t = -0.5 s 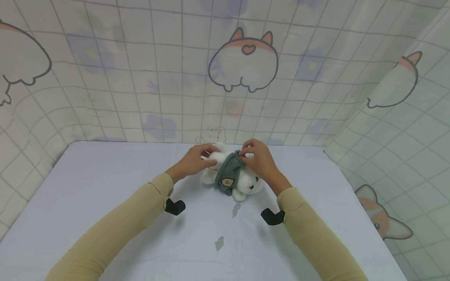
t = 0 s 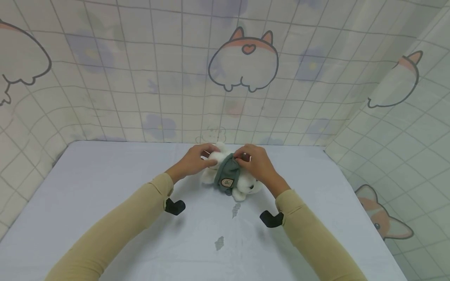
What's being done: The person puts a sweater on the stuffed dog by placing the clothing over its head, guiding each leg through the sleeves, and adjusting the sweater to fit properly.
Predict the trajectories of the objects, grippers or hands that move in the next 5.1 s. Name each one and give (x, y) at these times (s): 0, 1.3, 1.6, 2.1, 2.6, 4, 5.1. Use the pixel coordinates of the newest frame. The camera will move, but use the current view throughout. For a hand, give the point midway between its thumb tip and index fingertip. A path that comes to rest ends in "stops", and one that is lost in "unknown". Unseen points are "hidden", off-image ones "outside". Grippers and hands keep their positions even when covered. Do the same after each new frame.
left hand: (218, 156) (218, 157) (217, 157) (222, 157) (226, 155) (211, 161) (206, 164)

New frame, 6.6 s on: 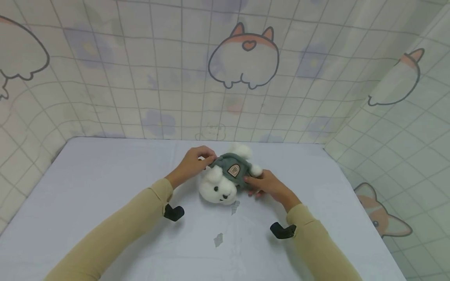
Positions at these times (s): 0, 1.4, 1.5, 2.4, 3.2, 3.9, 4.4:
white stuffed dog: (228, 176) (227, 177) (227, 177) (223, 180) (219, 179) (225, 182) (226, 181)
left hand: (216, 158) (222, 161) (223, 160) (225, 157) (224, 155) (227, 157) (228, 155)
right hand: (244, 176) (245, 157) (245, 157) (236, 156) (232, 153) (233, 147) (238, 153)

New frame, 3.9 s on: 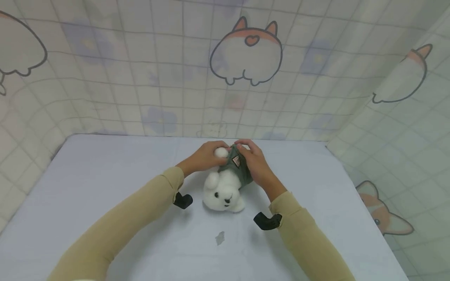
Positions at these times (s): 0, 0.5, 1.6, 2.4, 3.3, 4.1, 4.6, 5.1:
white stuffed dog: (226, 180) (228, 180) (225, 182) (221, 182) (220, 182) (219, 183) (235, 183) (233, 180)
small green sweater: (237, 165) (239, 167) (235, 168) (227, 167) (224, 167) (223, 167) (240, 173) (242, 171)
left hand: (228, 155) (230, 153) (226, 157) (219, 154) (215, 154) stops
right hand: (234, 145) (240, 151) (246, 149) (243, 165) (238, 163) (239, 161) (234, 150) (233, 152)

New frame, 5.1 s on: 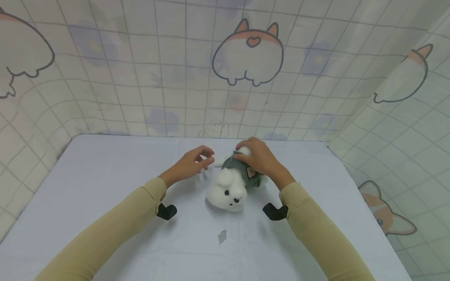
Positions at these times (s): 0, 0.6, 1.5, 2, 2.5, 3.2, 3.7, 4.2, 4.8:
white stuffed dog: (235, 180) (242, 168) (245, 155) (234, 164) stops
small green sweater: (243, 170) (251, 168) (247, 151) (235, 155) stops
left hand: (214, 156) (211, 159) (219, 160) (224, 148) (225, 154) (228, 154) (228, 155) (228, 159) (228, 162)
right hand: (234, 152) (250, 150) (258, 153) (245, 158) (245, 157) (242, 155) (241, 156) (237, 149) (239, 148)

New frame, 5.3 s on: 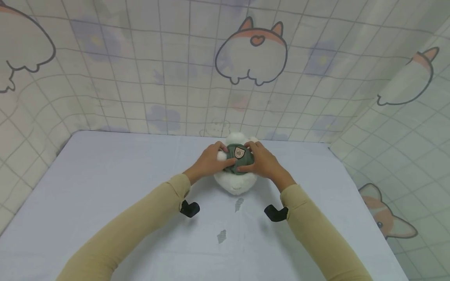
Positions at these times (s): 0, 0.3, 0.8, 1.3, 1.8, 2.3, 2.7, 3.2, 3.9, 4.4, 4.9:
white stuffed dog: (237, 164) (237, 164) (236, 164) (236, 163) (238, 143) (233, 154) (230, 158) (229, 159) (228, 158) (227, 155) (224, 152)
small green sweater: (239, 158) (239, 158) (237, 156) (238, 156) (237, 157) (230, 168) (229, 174) (229, 174) (229, 172) (228, 165) (224, 160)
left hand: (230, 156) (231, 160) (226, 154) (226, 155) (224, 153) (219, 155) (215, 156) (214, 166) (220, 166) (216, 163) (215, 158)
right hand: (240, 156) (242, 153) (248, 156) (246, 157) (246, 149) (244, 158) (245, 158) (243, 150) (240, 152) (237, 156) (235, 162)

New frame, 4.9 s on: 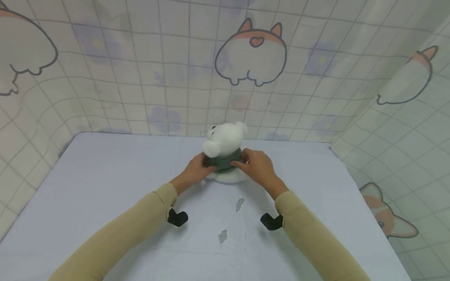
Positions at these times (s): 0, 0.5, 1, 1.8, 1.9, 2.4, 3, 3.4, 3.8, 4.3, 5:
small green sweater: (224, 161) (224, 157) (225, 155) (226, 156) (227, 157) (227, 164) (226, 159) (228, 159) (228, 157) (222, 158) (216, 156)
left hand: (216, 158) (213, 150) (211, 155) (219, 165) (218, 167) (214, 176) (213, 170) (219, 160) (220, 156) (219, 154) (210, 153)
right hand: (236, 162) (233, 168) (237, 162) (239, 165) (239, 166) (240, 176) (239, 172) (239, 161) (233, 166) (229, 172) (230, 168)

